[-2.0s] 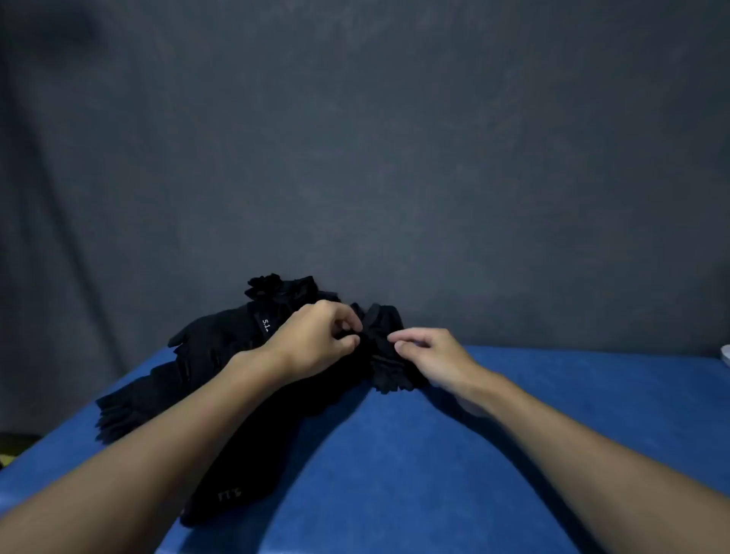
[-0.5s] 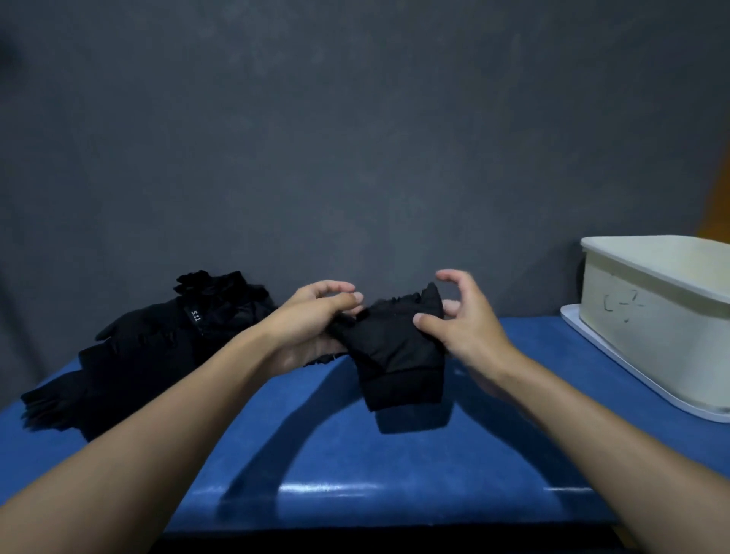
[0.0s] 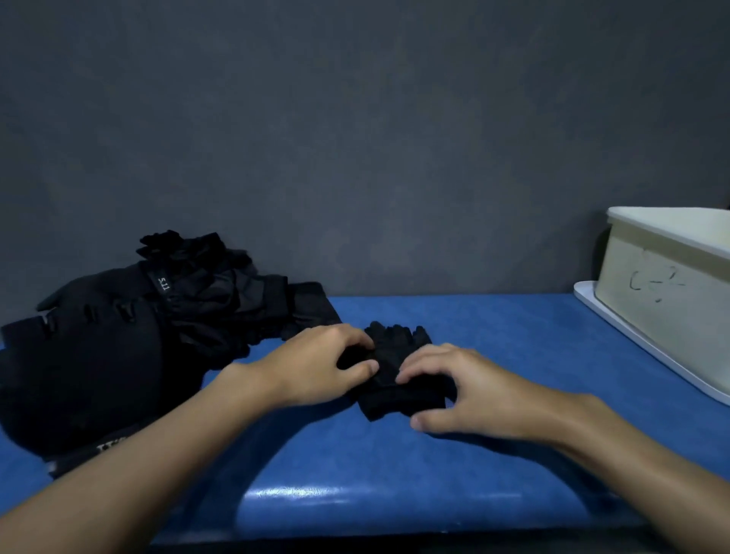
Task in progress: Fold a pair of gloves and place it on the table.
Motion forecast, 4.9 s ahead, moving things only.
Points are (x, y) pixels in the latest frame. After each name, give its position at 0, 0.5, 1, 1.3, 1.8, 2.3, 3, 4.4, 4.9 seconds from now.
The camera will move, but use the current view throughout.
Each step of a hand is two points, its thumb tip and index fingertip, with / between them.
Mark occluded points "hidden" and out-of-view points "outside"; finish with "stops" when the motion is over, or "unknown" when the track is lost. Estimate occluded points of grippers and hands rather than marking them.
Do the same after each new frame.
black fingerless glove: (395, 371) (410, 380) (408, 375) (404, 373) (402, 371) (400, 370) (416, 404) stops
black fingerless glove: (310, 308) (310, 308) (310, 308) (310, 308) (313, 309) (310, 308) (324, 286) (418, 304) (410, 355)
left hand: (377, 362)/(374, 342) (393, 369)/(387, 344) (395, 385)/(383, 339) (372, 347)/(367, 335) (319, 345)/(330, 330) (321, 346)/(332, 324) (298, 277)/(324, 239) (374, 286)/(386, 274) (376, 337)/(385, 324)
right hand: (407, 419)/(392, 383) (416, 365)/(408, 343) (427, 393)/(415, 343) (409, 375)/(405, 332) (409, 389)/(401, 345) (405, 389)/(400, 344) (344, 296)/(334, 273) (438, 309)/(434, 260) (427, 354)/(428, 347)

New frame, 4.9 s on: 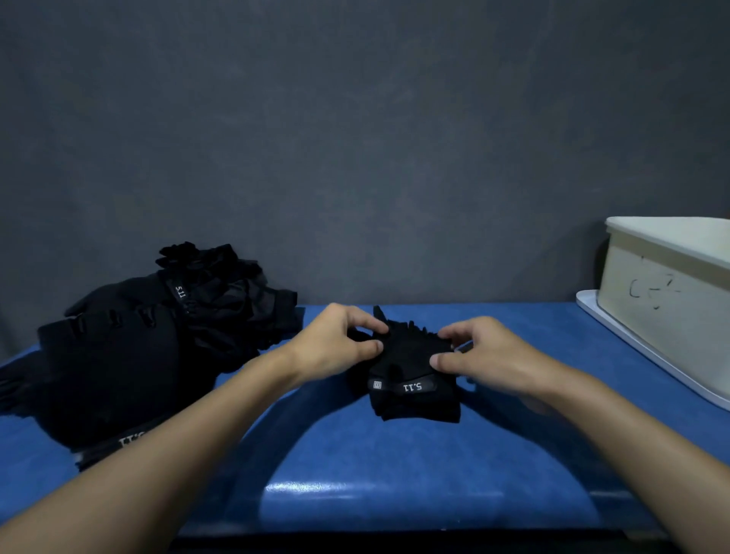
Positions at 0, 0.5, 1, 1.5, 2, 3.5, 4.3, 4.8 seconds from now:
black fingerless glove: (411, 358) (414, 359) (419, 364) (419, 369) (421, 365) (426, 368) (424, 369) (418, 368)
left hand: (380, 343)/(389, 330) (384, 352)/(390, 329) (405, 380)/(401, 359) (396, 375)/(400, 367) (393, 351)/(396, 328) (398, 412)/(404, 357) (397, 367)/(408, 340) (395, 385)/(397, 346)
right hand: (428, 358)/(430, 352) (437, 370)/(431, 342) (441, 415)/(428, 377) (435, 407)/(436, 396) (436, 372)/(438, 345) (445, 391)/(450, 392) (441, 382)/(437, 346) (435, 366)/(428, 338)

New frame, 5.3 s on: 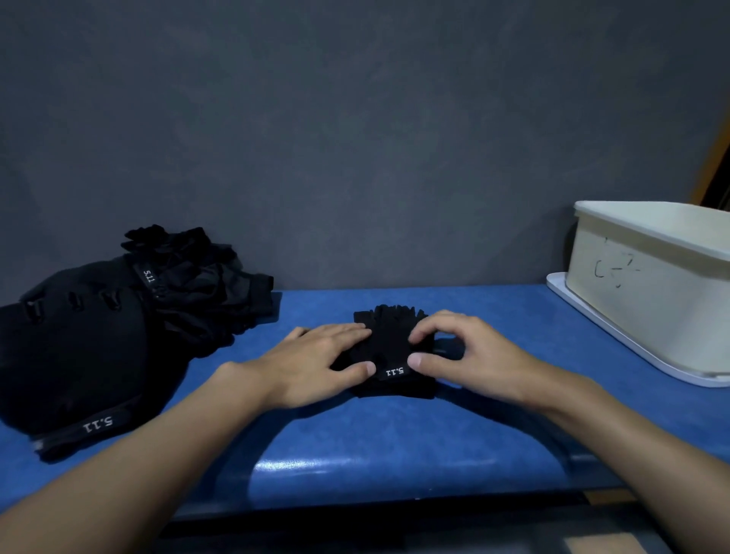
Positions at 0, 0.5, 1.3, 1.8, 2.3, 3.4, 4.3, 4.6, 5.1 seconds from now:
black fingerless glove: (396, 387) (400, 378) (399, 350) (391, 350) (394, 348) (504, 290) stops
black fingerless glove: (391, 342) (397, 340) (398, 326) (385, 329) (395, 331) (502, 278) stops
left hand: (374, 366)/(370, 327) (376, 369)/(379, 336) (372, 321)/(377, 324) (369, 331)/(365, 303) (386, 350)/(374, 311) (492, 282)/(480, 258) (371, 288)/(357, 277) (252, 284)/(249, 280) (84, 312)/(83, 289)
right hand: (408, 360)/(407, 343) (416, 373)/(407, 369) (415, 311)/(418, 324) (391, 309)/(409, 320) (402, 350)/(408, 303) (509, 296)/(519, 271) (385, 302)/(379, 275) (271, 315)/(270, 289) (121, 359)/(129, 324)

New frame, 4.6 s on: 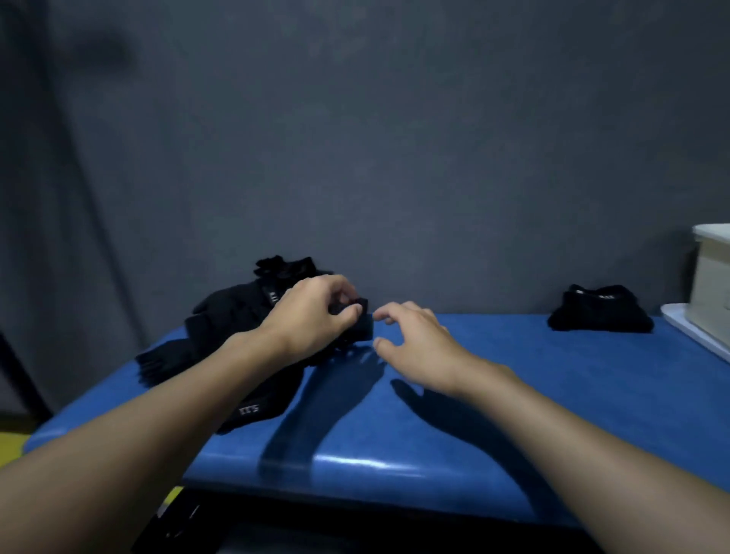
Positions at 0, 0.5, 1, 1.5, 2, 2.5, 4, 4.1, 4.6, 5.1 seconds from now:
black fingerless glove: (253, 394) (238, 364) (254, 341) (313, 342) (300, 334) (307, 314) (483, 359) (485, 358) (479, 357) (474, 356)
left hand: (358, 306)/(355, 303) (238, 323)/(236, 306) (247, 297)/(248, 274) (304, 292)/(309, 278) (286, 287)/(286, 275) (305, 247)/(304, 235) (477, 353)/(471, 339) (479, 368)/(469, 350) (453, 332)/(448, 322) (346, 370)/(342, 365)
right hand: (373, 333)/(371, 311) (262, 361)/(267, 334) (287, 323)/(285, 321) (335, 309)/(346, 305) (316, 300)/(324, 300) (326, 268)/(322, 266) (485, 358)/(483, 337) (484, 371)/(481, 340) (483, 351)/(481, 330) (383, 343)/(381, 333)

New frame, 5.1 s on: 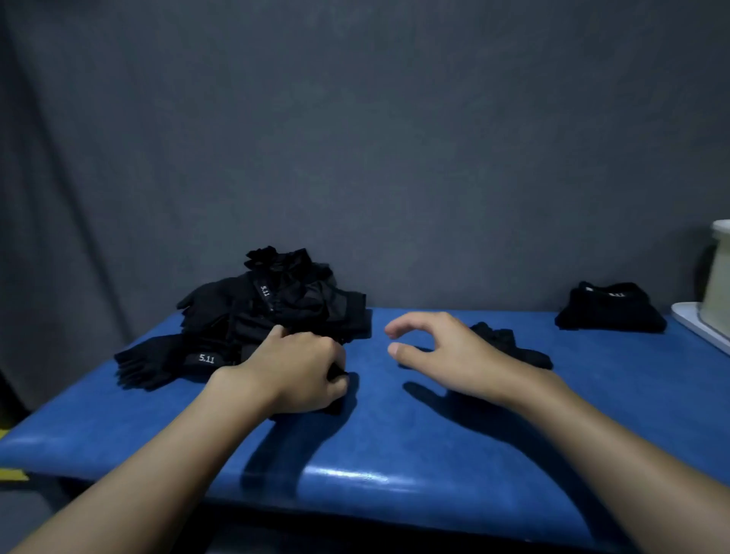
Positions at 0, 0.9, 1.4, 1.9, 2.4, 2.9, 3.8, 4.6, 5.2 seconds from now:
black fingerless glove: (511, 348) (511, 348) (511, 348) (511, 348) (511, 348) (511, 348) (479, 364) (476, 347) (473, 335)
black fingerless glove: (350, 314) (341, 314) (337, 284) (381, 278) (438, 307) (512, 294) (427, 306) (459, 342) (496, 429)
left hand: (345, 373)/(340, 366) (319, 329)/(318, 318) (311, 307)/(306, 264) (356, 290)/(348, 265) (437, 249)/(436, 256) (477, 257)/(476, 266) (400, 253)/(416, 275) (434, 277)/(448, 282) (488, 389)/(482, 366)
right hand: (386, 345)/(383, 333) (321, 318)/(320, 310) (337, 260)/(337, 266) (392, 242)/(388, 247) (458, 286)/(451, 274) (530, 259)/(522, 269) (478, 352)/(475, 341) (493, 338)/(483, 295) (524, 404)/(516, 368)

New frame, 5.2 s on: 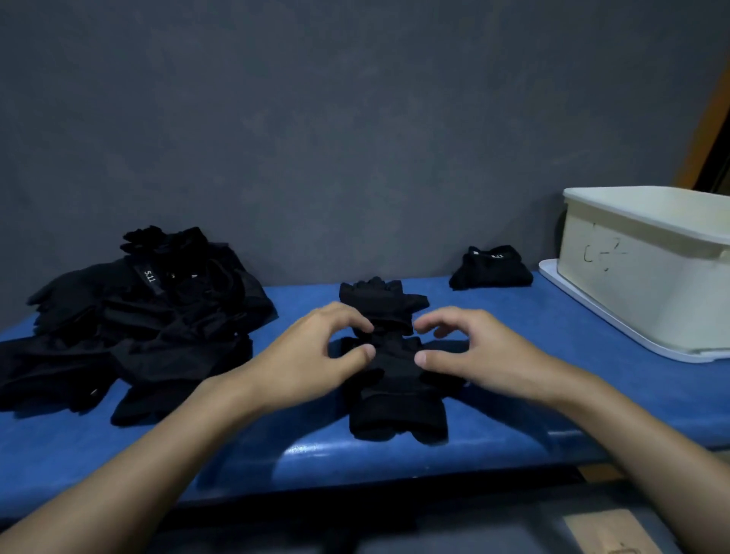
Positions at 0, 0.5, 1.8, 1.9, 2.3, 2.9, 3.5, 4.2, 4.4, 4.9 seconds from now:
black fingerless glove: (396, 386) (398, 383) (401, 400) stops
black fingerless glove: hidden hidden (205, 293) (208, 293) (231, 285) (262, 256) (317, 291) (344, 297) (362, 308) (386, 307)
left hand: (378, 349)/(376, 329) (386, 390)/(382, 346) (179, 331)/(186, 319) (181, 330)/(186, 317) (183, 319)/(187, 309) (229, 260)/(201, 237) (309, 236)/(307, 233) (329, 259)/(324, 230) (343, 260)/(338, 229) (351, 285)/(341, 240)
right hand: (410, 359)/(406, 327) (408, 393)/(399, 337) (205, 302)/(200, 280) (210, 301)/(206, 281) (237, 268)/(243, 255) (301, 240)/(290, 226) (327, 269)/(336, 207) (379, 276)/(367, 246) (378, 290)/(370, 276) (417, 301)/(406, 268)

